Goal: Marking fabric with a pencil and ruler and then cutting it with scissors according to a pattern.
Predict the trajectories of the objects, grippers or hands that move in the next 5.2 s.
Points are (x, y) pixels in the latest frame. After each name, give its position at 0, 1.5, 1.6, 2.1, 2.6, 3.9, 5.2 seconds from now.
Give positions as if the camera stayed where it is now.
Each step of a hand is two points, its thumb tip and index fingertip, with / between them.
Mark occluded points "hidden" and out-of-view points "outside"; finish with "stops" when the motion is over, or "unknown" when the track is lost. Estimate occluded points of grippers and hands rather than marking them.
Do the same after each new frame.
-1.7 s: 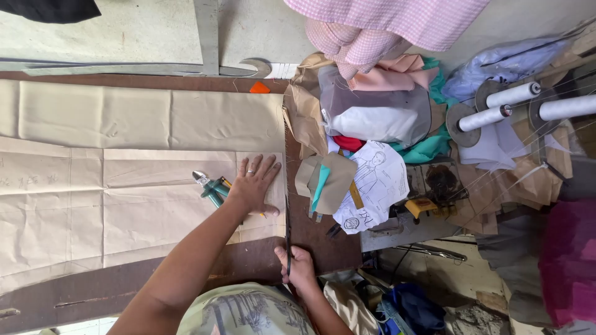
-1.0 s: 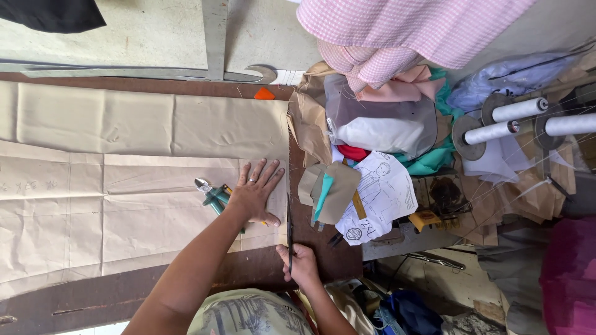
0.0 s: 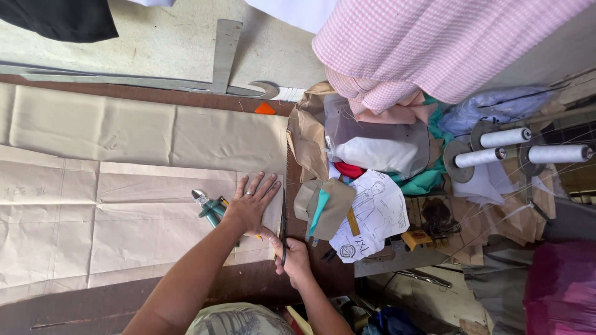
black tailor's scissors: (284, 234) (317, 194) (321, 183) (317, 175) (313, 173) (302, 177) (287, 176)
left hand: (277, 241)/(279, 184) (274, 242)/(281, 185) (280, 213)/(279, 183) (268, 216)/(278, 185) (266, 218)/(277, 184) (268, 215)/(275, 186) (270, 212)/(277, 186)
right hand: (272, 236)/(280, 254) (309, 206)/(325, 212) (319, 198)/(326, 196) (320, 191)/(336, 181) (318, 188)/(336, 180) (307, 192)/(326, 184) (290, 189)/(307, 182)

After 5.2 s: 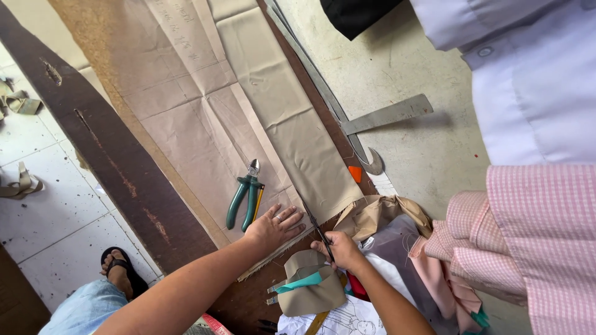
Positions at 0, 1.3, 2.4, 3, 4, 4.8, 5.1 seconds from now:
black tailor's scissors: (319, 232) (306, 208) (291, 185) (282, 169) (267, 141) (259, 123) (254, 114)
left hand: (275, 238)/(301, 229) (278, 206)/(287, 205) (261, 136)/(237, 98) (260, 134)/(237, 95) (255, 131)/(236, 95) (219, 93)/(208, 66) (226, 73)/(210, 46)
right hand: (309, 242)/(325, 254) (300, 219)/(313, 230) (285, 198)/(298, 208) (274, 180)/(283, 189) (259, 152)/(263, 161) (248, 126)/(265, 142) (242, 121)/(260, 136)

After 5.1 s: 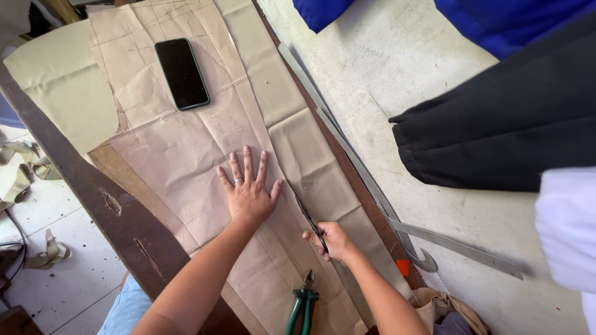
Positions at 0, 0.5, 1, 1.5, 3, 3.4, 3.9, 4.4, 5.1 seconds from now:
black tailor's scissors: (309, 221) (301, 212) (297, 206) (292, 196) (275, 152) (273, 139) (269, 130) (262, 112) (257, 90)
left hand: (282, 182)/(264, 153) (283, 182)/(265, 153) (268, 150)/(256, 120) (267, 144)/(257, 115) (248, 101)/(237, 79) (240, 67)/(224, 33) (230, 46)/(216, 17) (227, 42)/(214, 13) (229, 42)/(214, 12)
right hand: (299, 231)/(316, 243) (292, 224)/(306, 235) (289, 219)/(292, 225) (282, 207)/(286, 214) (264, 166)/(278, 179) (260, 152)/(273, 164) (259, 143)/(270, 154) (250, 124)/(263, 137) (248, 98)/(260, 114)

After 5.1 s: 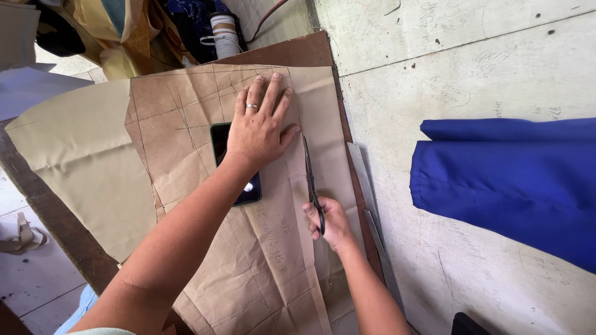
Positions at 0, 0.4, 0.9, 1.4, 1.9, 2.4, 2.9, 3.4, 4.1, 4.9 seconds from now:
black tailor's scissors: (312, 189) (312, 179) (311, 164) (308, 146) (307, 131) (305, 119) (304, 113) (272, 252) stops
left hand: (296, 132)/(288, 94) (298, 130)/(289, 94) (297, 131)/(289, 92) (296, 128)/(289, 90) (295, 127)/(289, 87) (294, 126)/(288, 87) (293, 125)/(289, 88) (291, 122)/(289, 87) (154, 284)/(172, 249) outside
right hand: (303, 200)/(310, 217) (305, 191)/(312, 208) (304, 175)/(311, 194) (301, 158)/(309, 178) (298, 144)/(309, 164) (297, 136)/(309, 155) (295, 135)/(310, 152) (245, 271)/(272, 286) (281, 307)/(285, 311) outside

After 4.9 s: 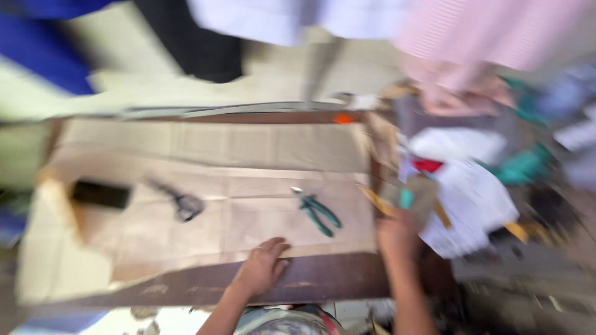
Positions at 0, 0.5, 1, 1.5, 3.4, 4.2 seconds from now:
yellow pencil: (376, 200) (309, 211) (239, 222) (159, 234) (401, 233) (435, 260)
yellow wooden ruler: (441, 215) (333, 219) (225, 222) (111, 226) hidden (367, 224)
left hand: (284, 263)/(287, 246) (201, 237)/(187, 229) (125, 225)/(115, 220) (88, 234)/(76, 221) unknown

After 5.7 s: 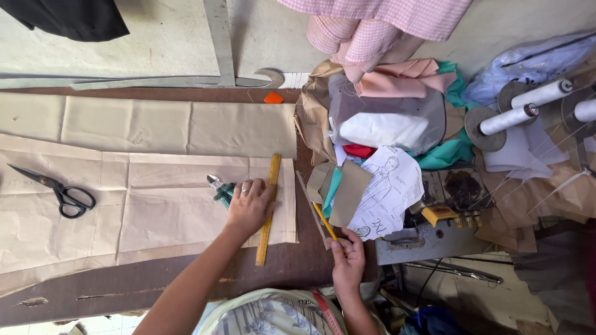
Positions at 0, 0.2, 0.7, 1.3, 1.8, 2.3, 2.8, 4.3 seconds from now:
yellow pencil: (325, 222) (336, 222) (323, 233) (308, 227) (308, 228) (294, 227) (283, 233) (298, 233)
yellow wooden ruler: (268, 210) (270, 209) (280, 206) stops
left hand: (276, 203)/(273, 185) (275, 234)/(280, 185) (288, 233)/(280, 178) (287, 237)/(281, 179) (287, 238)/(281, 179) (286, 238)/(279, 180) (285, 234)/(283, 178) (285, 235)/(282, 185)
right hand: (337, 242)/(342, 232) (343, 243)/(340, 231) (315, 236)/(310, 234) (303, 234)/(301, 226) (302, 236)/(301, 228) (289, 235)/(295, 231) (291, 240)/(289, 230) (312, 251)/(302, 235)

